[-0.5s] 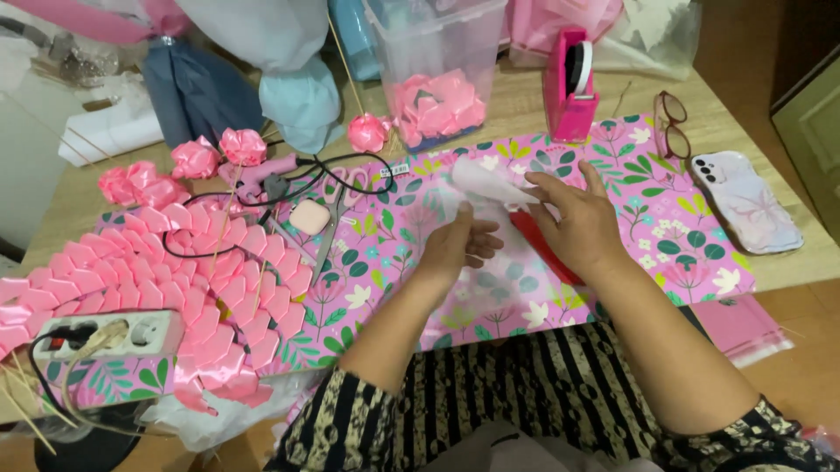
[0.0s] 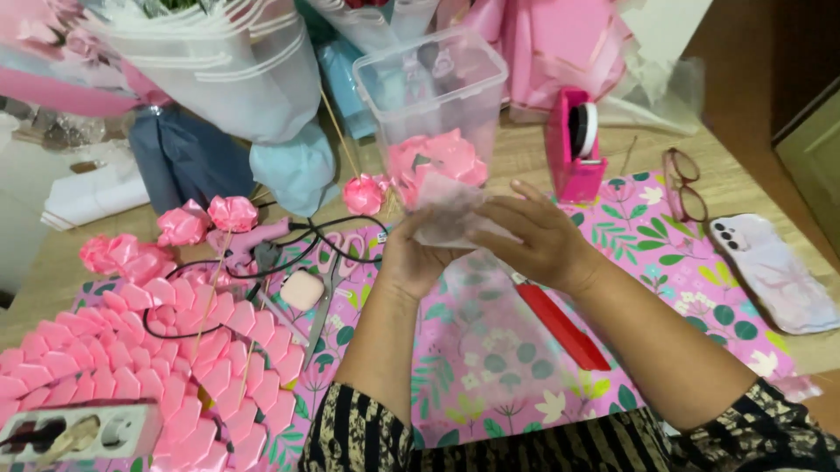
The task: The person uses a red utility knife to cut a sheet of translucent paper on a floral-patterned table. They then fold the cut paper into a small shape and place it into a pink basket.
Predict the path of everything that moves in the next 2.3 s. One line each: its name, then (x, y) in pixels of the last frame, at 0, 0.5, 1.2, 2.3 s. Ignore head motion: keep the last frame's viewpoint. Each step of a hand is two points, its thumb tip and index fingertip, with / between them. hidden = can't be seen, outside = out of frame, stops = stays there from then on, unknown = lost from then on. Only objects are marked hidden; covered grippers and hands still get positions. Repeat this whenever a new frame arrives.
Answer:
small translucent white paper piece: (449, 214) (472, 262) (483, 229) (477, 234)
left hand: (426, 206)/(454, 197) (441, 210)/(469, 198) (457, 225)/(460, 204) (461, 224)/(468, 203)
right hand: (482, 234)/(473, 235) (491, 238)/(472, 238) (499, 236)/(508, 228) (506, 254)/(495, 246)

